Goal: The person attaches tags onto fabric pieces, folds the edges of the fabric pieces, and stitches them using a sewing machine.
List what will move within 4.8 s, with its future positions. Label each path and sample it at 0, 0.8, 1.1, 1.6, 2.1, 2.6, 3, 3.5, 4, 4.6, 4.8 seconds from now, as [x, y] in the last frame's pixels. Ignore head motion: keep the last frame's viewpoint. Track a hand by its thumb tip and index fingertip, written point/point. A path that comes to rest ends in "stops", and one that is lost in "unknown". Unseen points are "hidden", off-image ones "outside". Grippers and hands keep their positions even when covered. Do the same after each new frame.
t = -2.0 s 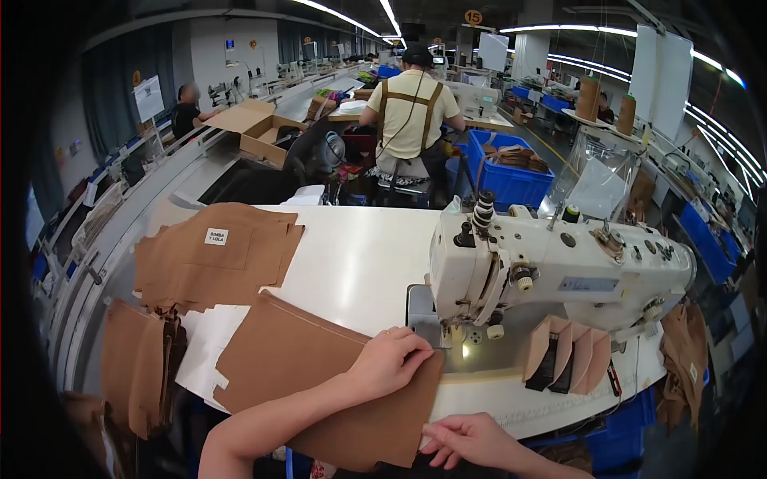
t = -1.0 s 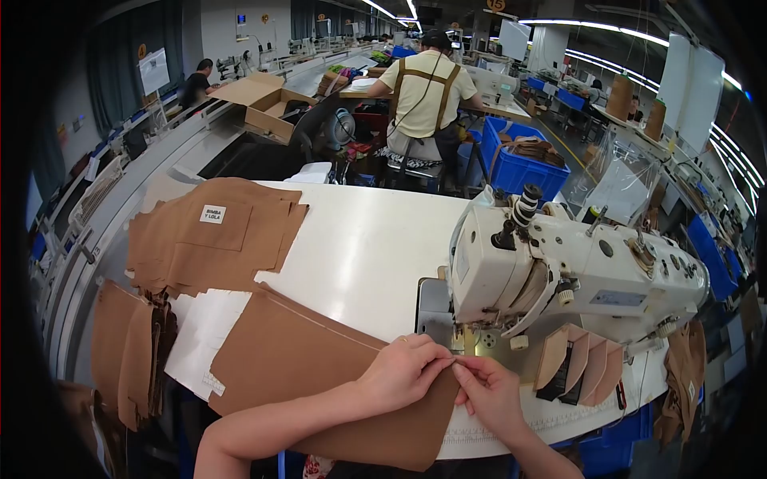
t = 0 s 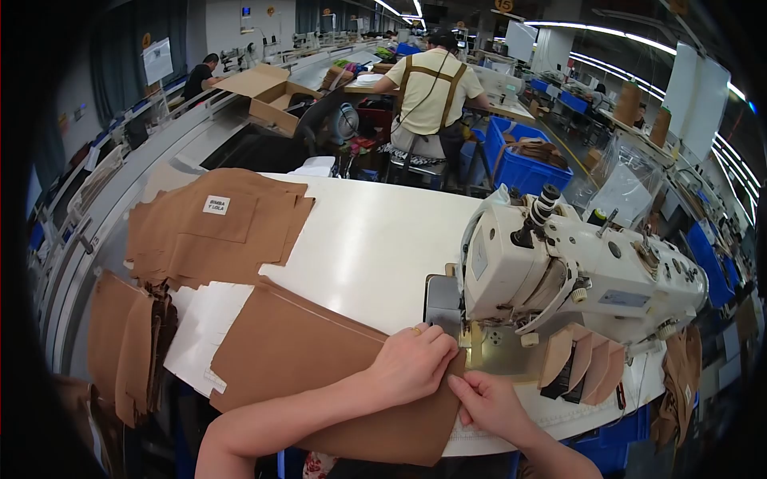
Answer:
brown layered fabric panel: [330, 369] [353, 367] [356, 365] [357, 362] [353, 355] [357, 362] [372, 374] [377, 382] [375, 386] [381, 387] [382, 386]
left hand: [448, 358]/[447, 352] [462, 342]/[457, 341] [460, 336]/[453, 336] [462, 334]/[454, 333] [461, 327]/[452, 328] [464, 328]/[455, 328] [447, 450]/[460, 436] [437, 457]/[457, 446] [445, 460]/[472, 442] stops
right hand: [449, 382]/[449, 399] [459, 382]/[470, 358] [462, 383]/[467, 355] [458, 377]/[468, 352] [461, 372]/[467, 347] [467, 389]/[470, 371] [509, 420]/[492, 414] [488, 428]/[476, 407] [466, 424]/[460, 393] [474, 442]/[480, 424] [467, 444]/[473, 429]

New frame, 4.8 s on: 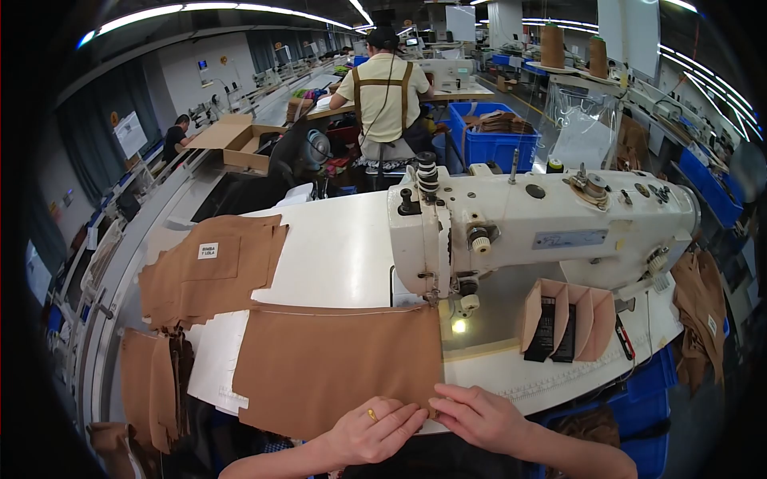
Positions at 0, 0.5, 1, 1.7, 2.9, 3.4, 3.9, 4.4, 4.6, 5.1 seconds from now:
brown layered fabric panel: [342, 366] [337, 367] [336, 368] [336, 349] stops
black printed tags: hidden hidden hidden hidden [544, 329] [498, 381] [481, 389] [488, 396] [469, 373] [472, 373]
left hand: [414, 429]/[424, 411] [410, 434]/[419, 413] [428, 396]/[427, 373] [428, 364]/[424, 337] [453, 382]/[458, 364] [501, 387]/[507, 373] [481, 392]/[486, 380] [493, 401]/[495, 392] [471, 378]/[475, 362] [473, 378]/[475, 363]
right hand: [441, 417]/[437, 399] [447, 421]/[433, 406] [455, 423]/[435, 407] [457, 394]/[436, 379] [548, 366]/[542, 352] [568, 366]/[570, 350] [571, 376]/[572, 365] [529, 407]/[523, 397] [511, 397]/[520, 369] [496, 383]/[507, 347]

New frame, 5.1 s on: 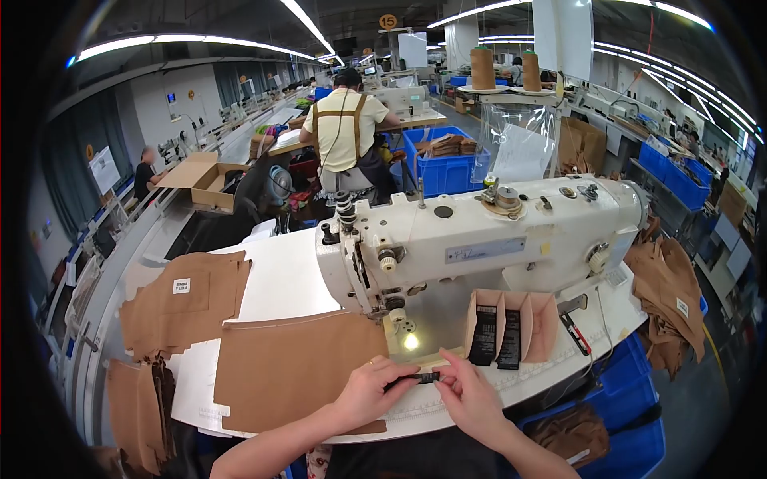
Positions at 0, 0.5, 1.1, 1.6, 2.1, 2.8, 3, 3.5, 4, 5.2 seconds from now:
black printed tags: [415, 380] [413, 383] [385, 389] [337, 383] [312, 381] [388, 411] [342, 365] [367, 362] [361, 349] [359, 347]
left hand: [416, 384]/[416, 370] [415, 385]/[417, 374] [387, 386]/[391, 380] [339, 375]/[344, 375] [311, 373]/[315, 373] [387, 408]/[389, 403] [339, 364]/[340, 359] [367, 356]/[368, 353] [366, 341]/[363, 342] [359, 334]/[355, 334]
right hand: [440, 387]/[445, 354] [439, 386]/[444, 355] [413, 394]/[417, 362] [408, 395]/[401, 371] [405, 402]/[373, 386] [369, 370]/[354, 357] [390, 398]/[371, 380] [400, 411]/[378, 392] [401, 410]/[381, 391] [397, 365]/[375, 355]

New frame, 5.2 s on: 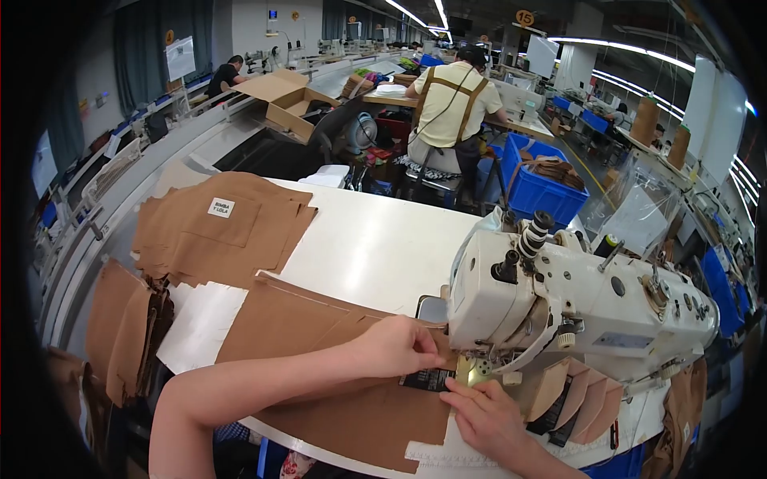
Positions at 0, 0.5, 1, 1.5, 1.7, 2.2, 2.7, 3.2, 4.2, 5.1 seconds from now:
brown layered fabric panel: [336, 371] [337, 373] [342, 373] [348, 371] [347, 370] [354, 371] [357, 371] [361, 371] [356, 369] [360, 374]
left hand: [435, 364]/[427, 360] [398, 325]/[391, 313] [395, 321]/[385, 319] [421, 378]/[428, 363] [423, 399]/[436, 385] [433, 401]/[450, 384] [439, 398]/[456, 382] [437, 390]/[453, 375] [430, 404]/[451, 385] [439, 406]/[452, 391]
right hand: [460, 411]/[445, 396] [460, 412]/[450, 396] [459, 412]/[450, 398] [462, 412]/[452, 398] [462, 412]/[454, 400] [463, 413]/[456, 400] [464, 415]/[460, 401] [472, 414]/[469, 395] [465, 416]/[461, 402] [469, 416]/[465, 405]

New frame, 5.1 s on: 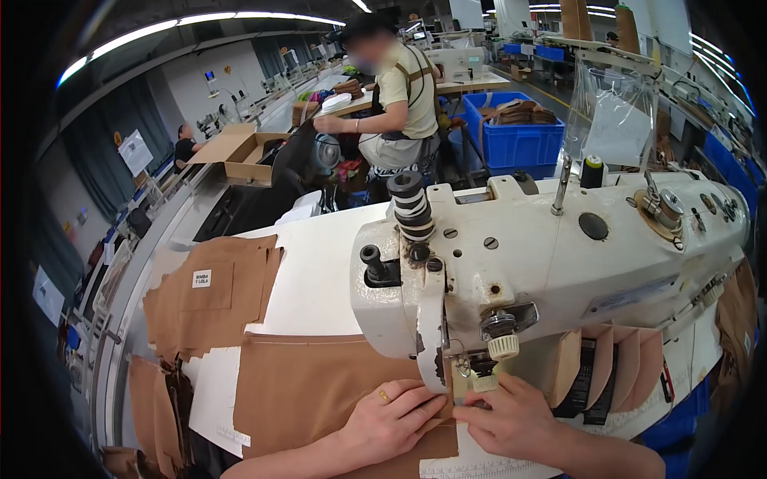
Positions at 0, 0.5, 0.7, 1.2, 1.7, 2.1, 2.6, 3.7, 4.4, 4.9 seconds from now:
brown layered fabric panel: [338, 402] [329, 403] [325, 407] [326, 381] [331, 374] [329, 379] [321, 377] hidden [334, 437] [342, 430]
left hand: [436, 417]/[443, 399] [433, 427]/[439, 408] [427, 431]/[436, 415] [425, 404]/[436, 386] [420, 423]/[429, 411] stops
right hand: [472, 421]/[461, 412] [471, 414]/[450, 399] [473, 413]/[450, 400] [476, 391]/[454, 374] [468, 393]/[450, 379] [471, 412]/[447, 404] [467, 421]/[443, 415] unknown

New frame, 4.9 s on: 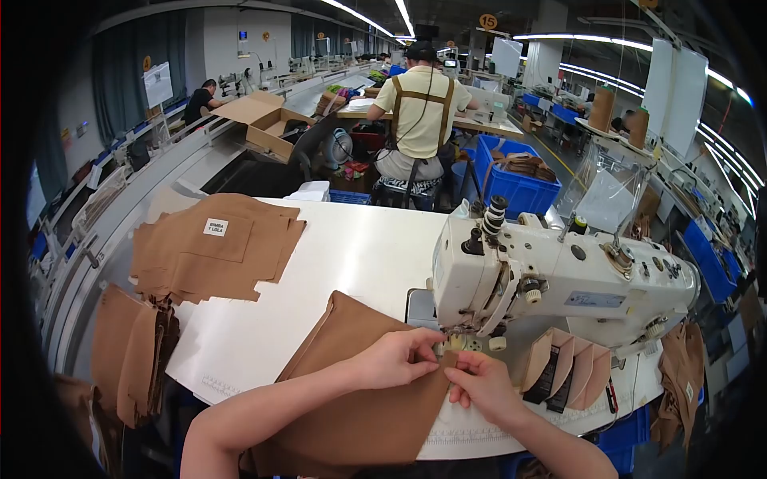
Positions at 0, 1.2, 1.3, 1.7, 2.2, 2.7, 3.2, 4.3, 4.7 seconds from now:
brown layered fabric panel: [354, 389] [362, 388] [362, 387] [364, 385] [366, 387] [367, 399] stops
left hand: [434, 365]/[447, 339] [436, 380]/[443, 361] [435, 378]/[442, 360] [436, 373]/[440, 355] [435, 364]/[442, 348] outside outside outside outside
right hand: [448, 371]/[444, 359] [448, 381]/[450, 369] [448, 380]/[450, 369] [449, 375]/[452, 363] outside/[435, 476] [423, 477]/outside [432, 473]/outside outside outside

